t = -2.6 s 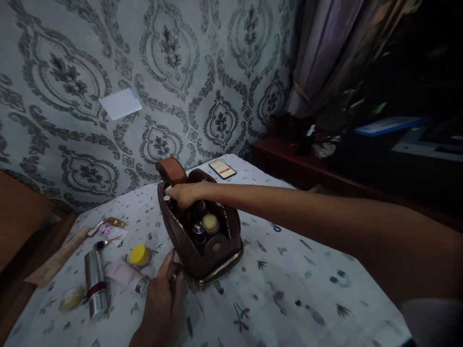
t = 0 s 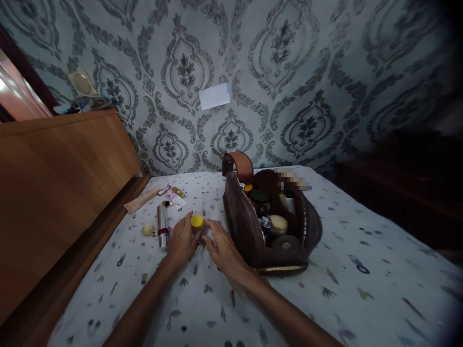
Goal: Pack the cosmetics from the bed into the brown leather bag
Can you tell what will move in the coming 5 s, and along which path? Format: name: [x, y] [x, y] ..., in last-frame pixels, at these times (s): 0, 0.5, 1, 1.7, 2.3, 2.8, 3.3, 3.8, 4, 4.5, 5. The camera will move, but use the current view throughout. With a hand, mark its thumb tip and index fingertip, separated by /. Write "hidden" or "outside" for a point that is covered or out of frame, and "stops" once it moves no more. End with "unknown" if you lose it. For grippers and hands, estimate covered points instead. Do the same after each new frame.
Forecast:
small jar with yellow lid: [197, 224] [198, 229] [204, 238] [208, 236] [205, 233] [206, 234] [206, 237] [206, 235] [206, 236] [203, 237] [211, 237]
left hand: [199, 230]/[195, 213] [205, 233]/[198, 224] [208, 245]/[206, 231] [199, 231]/[203, 228] [206, 243]/[204, 226] [203, 239]/[204, 236] [198, 233]/[203, 225] [204, 238]/[205, 230] [203, 241]/[206, 231] [208, 252]/[207, 234] [209, 253]/[207, 249]
right hand: [207, 237]/[199, 220] [210, 249]/[209, 225] [209, 253]/[210, 225] [207, 245]/[208, 228] [212, 232]/[208, 224] [216, 228]/[206, 224] [209, 233]/[204, 228] [212, 230]/[206, 231] [208, 235]/[206, 232] [200, 246]/[203, 236] [206, 257]/[212, 235]

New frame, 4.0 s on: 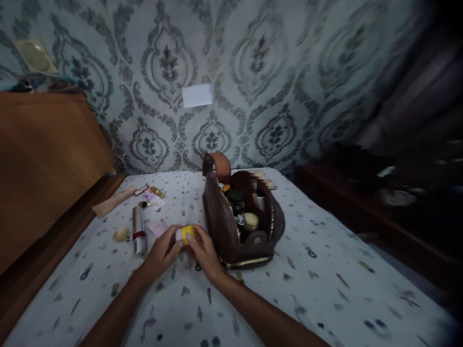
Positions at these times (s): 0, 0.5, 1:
left hand: [183, 240]/[185, 230] [187, 250]/[186, 232] [188, 252]/[186, 247]
right hand: [187, 233]/[185, 230] [179, 246]/[183, 235] [185, 257]/[192, 234]

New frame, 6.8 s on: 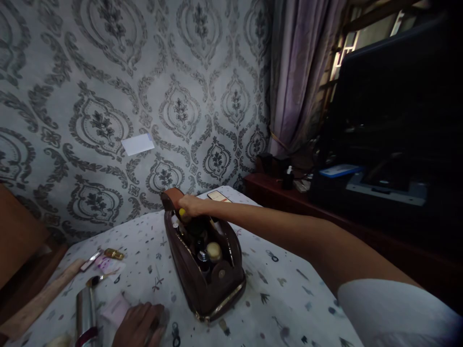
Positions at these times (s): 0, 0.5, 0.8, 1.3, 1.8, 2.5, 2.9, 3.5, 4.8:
pink tube with silver cap: [116, 310] [116, 310] [116, 310] [116, 310] [116, 310] [120, 319] [123, 324] stops
small round pale gold jar: [59, 342] [59, 342] [59, 342] [59, 342] [59, 342] [59, 342] [64, 333] [72, 318] [103, 302]
right hand: [185, 218]/[183, 213] [186, 220]/[183, 213] [186, 220]/[184, 214] [181, 208]/[183, 209] outside [131, 332]/[126, 322] outside/[122, 335] outside/[128, 332] [109, 294]/[105, 287]

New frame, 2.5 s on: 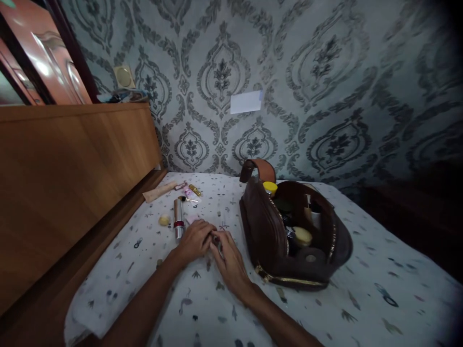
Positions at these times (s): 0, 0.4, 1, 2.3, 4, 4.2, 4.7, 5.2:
small round pale gold jar: [164, 221] [168, 217] [175, 211] [191, 214] [191, 207] stops
left hand: [211, 235]/[216, 235] [172, 210]/[170, 208] [179, 213]/[176, 208] [191, 217]/[193, 209] unknown
right hand: [214, 242]/[210, 234] [209, 254]/[204, 239] [209, 253]/[206, 240] [197, 212]/[194, 206] [200, 216]/[195, 210] stops

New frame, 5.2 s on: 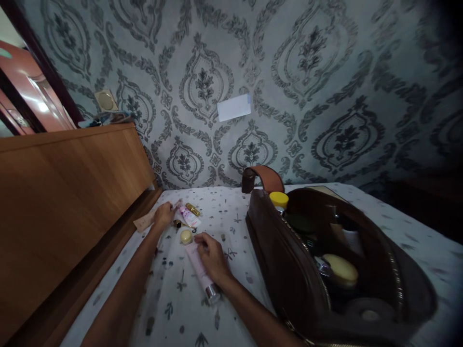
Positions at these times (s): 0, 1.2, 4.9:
small pink bottle: hidden [189, 244] [390, 222]
right hand: [200, 246]/[192, 241] [197, 233]/[196, 233] [363, 222]/[353, 197]

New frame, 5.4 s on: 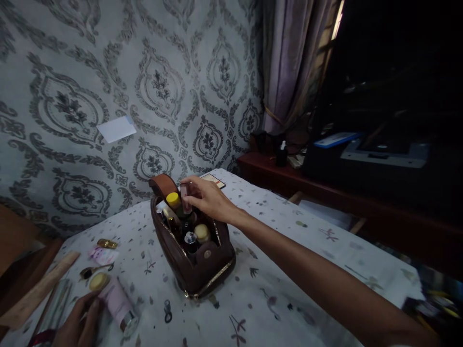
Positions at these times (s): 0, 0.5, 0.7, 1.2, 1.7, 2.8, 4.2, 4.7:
small pink bottle: [186, 198] [180, 190] hidden hidden hidden hidden hidden hidden
right hand: [187, 199]/[178, 186] [184, 198]/[175, 187] [182, 196]/[177, 189] [186, 195]/[183, 189] [188, 199]/[186, 196] [196, 200]/[190, 204] [114, 242]/[116, 245] [104, 306]/[102, 306]

